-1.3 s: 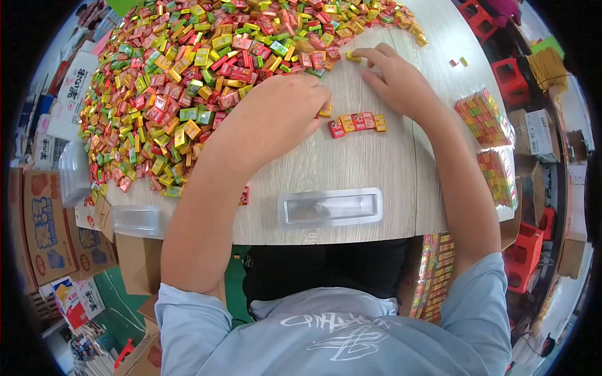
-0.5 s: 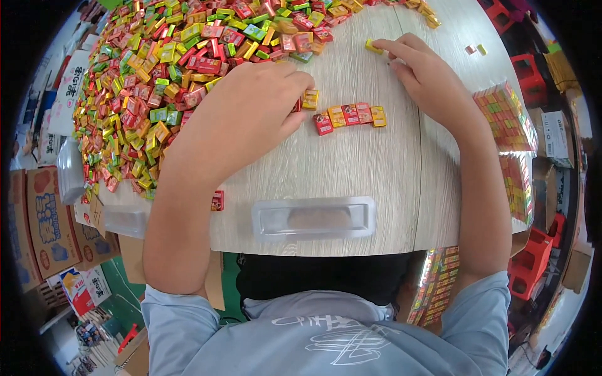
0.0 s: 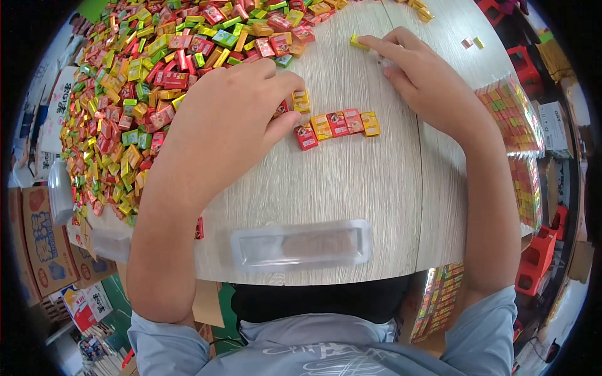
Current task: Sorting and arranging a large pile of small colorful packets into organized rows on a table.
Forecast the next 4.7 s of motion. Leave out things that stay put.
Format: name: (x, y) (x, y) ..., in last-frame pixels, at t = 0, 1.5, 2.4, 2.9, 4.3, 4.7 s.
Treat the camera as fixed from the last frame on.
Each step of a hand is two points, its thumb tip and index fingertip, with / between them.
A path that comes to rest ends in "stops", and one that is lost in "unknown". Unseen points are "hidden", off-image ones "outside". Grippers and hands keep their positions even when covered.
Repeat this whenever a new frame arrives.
row of red and yellow packets: (337, 124) (337, 124) (356, 130) (357, 133) (329, 223) (306, 229)
small yellow packet: (359, 42) (387, 126) (380, 129) (382, 137) hidden hidden
left hand: (290, 116)/(288, 89) (308, 156)/(310, 112) (295, 139)/(295, 111) (280, 96)/(269, 69) (303, 242)/(301, 217) (285, 248)/(277, 225)
right hand: (392, 66)/(362, 41) (395, 112)/(400, 94) (368, 146)/(359, 116) (320, 95)/(307, 72) (356, 237)/(352, 207) (346, 248)/(338, 229)

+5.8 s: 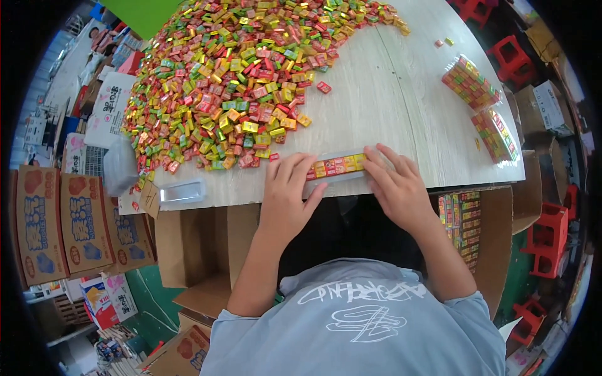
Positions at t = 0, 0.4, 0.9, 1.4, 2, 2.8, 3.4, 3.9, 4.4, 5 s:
row of red and yellow packets: (335, 166) (354, 172) (368, 172) (429, 145) (433, 139) (442, 136) stops
clear plastic tray: (336, 172) (356, 178) (371, 177) (372, 167) stops
left hand: (322, 184)/(315, 158) (339, 190)/(336, 161) (357, 189)/(354, 153) (210, 74)/(182, 68) (285, 52)/(267, 35) (339, 83)/(333, 43) (324, 115)/(317, 83) (313, 106)/(307, 75) (341, 132)/(343, 116) (349, 130)/(353, 117)
right hand: (374, 183)/(366, 165) (375, 186)/(378, 174) (396, 174)/(404, 168) (442, 157)/(446, 158) (438, 158)/(444, 156) (406, 82)/(413, 65) (309, 62)/(314, 51) (328, 56)/(333, 50) (387, 124)/(385, 116) (375, 135)/(378, 125)

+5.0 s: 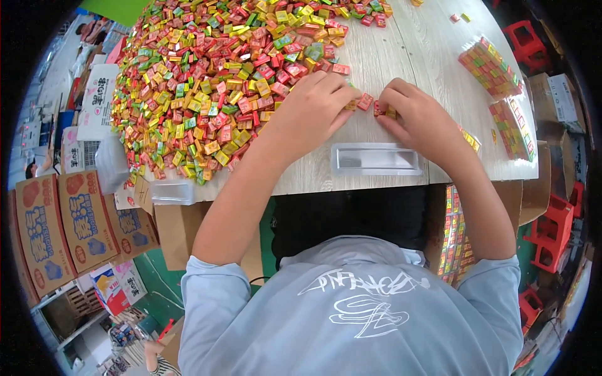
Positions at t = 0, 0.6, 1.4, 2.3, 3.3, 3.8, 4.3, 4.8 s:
row of red and yellow packets: (468, 139) (468, 139) (468, 139) (468, 139) (468, 139) (468, 139) (468, 139) (465, 115)
row of red, green and orange packets: (378, 107) (368, 102) (370, 104) (361, 97) (369, 96) (375, 94) (390, 72) (396, 70)
left hand: (351, 113)/(356, 99) (355, 117)/(365, 83) (332, 98)/(347, 85) (344, 110)/(350, 86) (345, 114)/(342, 87) (357, 109)/(352, 90) (372, 81)/(371, 63) (367, 98)/(358, 62)
right hand: (381, 119)/(385, 108) (371, 114)/(372, 90) (373, 112)/(371, 98) (368, 103)/(365, 87) (405, 92)/(410, 87) (389, 104)/(384, 86) (398, 82)/(397, 64) (455, 125)/(459, 112)

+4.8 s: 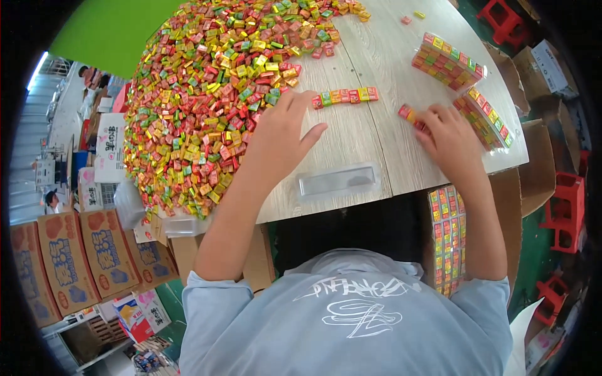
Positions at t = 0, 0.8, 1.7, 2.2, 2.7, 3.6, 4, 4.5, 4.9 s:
left hand: (323, 129)/(311, 98) (331, 150)/(321, 128) (317, 91)/(309, 84) (319, 88)/(313, 81) (331, 91)/(317, 78) (329, 91)/(315, 78) (329, 88)/(316, 78) (329, 93)/(318, 82) (332, 94)/(322, 81)
right hand: (419, 132)/(422, 118) (338, 55)/(333, 45) (354, 50)/(348, 47) (348, 65)/(336, 60) (345, 60)/(330, 54) (348, 62)/(326, 50) (338, 69)/(330, 58) (322, 60)/(323, 53) (306, 54)/(306, 44)

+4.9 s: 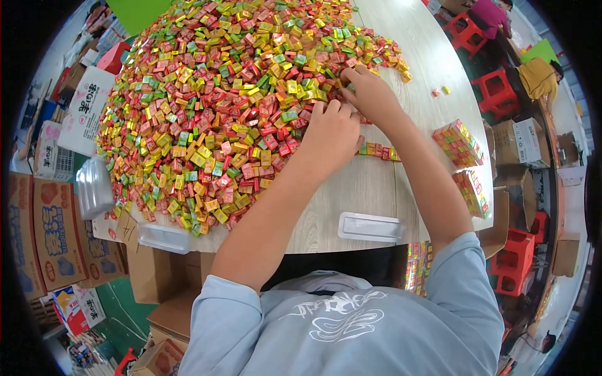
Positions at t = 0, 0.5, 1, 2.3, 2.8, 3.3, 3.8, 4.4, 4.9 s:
left hand: (357, 139)/(352, 123) (359, 139)/(353, 122) (357, 139)/(349, 120) (356, 139)/(349, 121) (355, 141)/(349, 120) (355, 141)/(352, 116) (355, 139)/(353, 108) stops
right hand: (342, 90)/(345, 79) (361, 87)/(363, 80) (377, 102)/(381, 100) (377, 108)/(380, 101) (378, 114)/(380, 108) (387, 90)/(392, 89) (382, 95)/(381, 90) (401, 103)/(394, 101) (401, 120)/(395, 113)

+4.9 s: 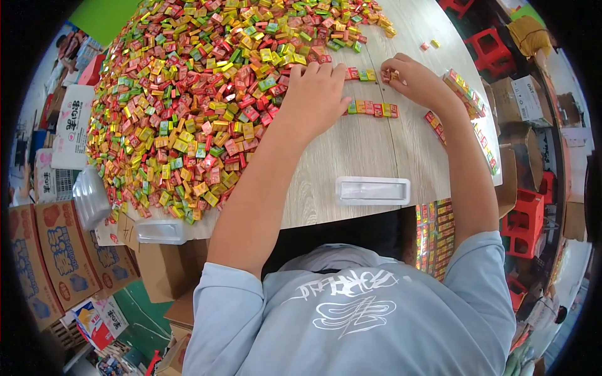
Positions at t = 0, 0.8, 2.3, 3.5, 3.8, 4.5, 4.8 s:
row of red, green and yellow packets: (359, 74) (366, 80) (389, 187) (381, 186) stops
left hand: (344, 101)/(338, 69) (348, 97)/(345, 79) (363, 190)/(368, 171) (364, 198)/(366, 174) (364, 199)/(367, 177) stops
right hand: (390, 77)/(383, 71) (377, 84)/(373, 73) (387, 190)/(390, 175) (387, 204)/(393, 184) (388, 205)/(393, 186) (390, 202)/(397, 190) (391, 203)/(398, 192)

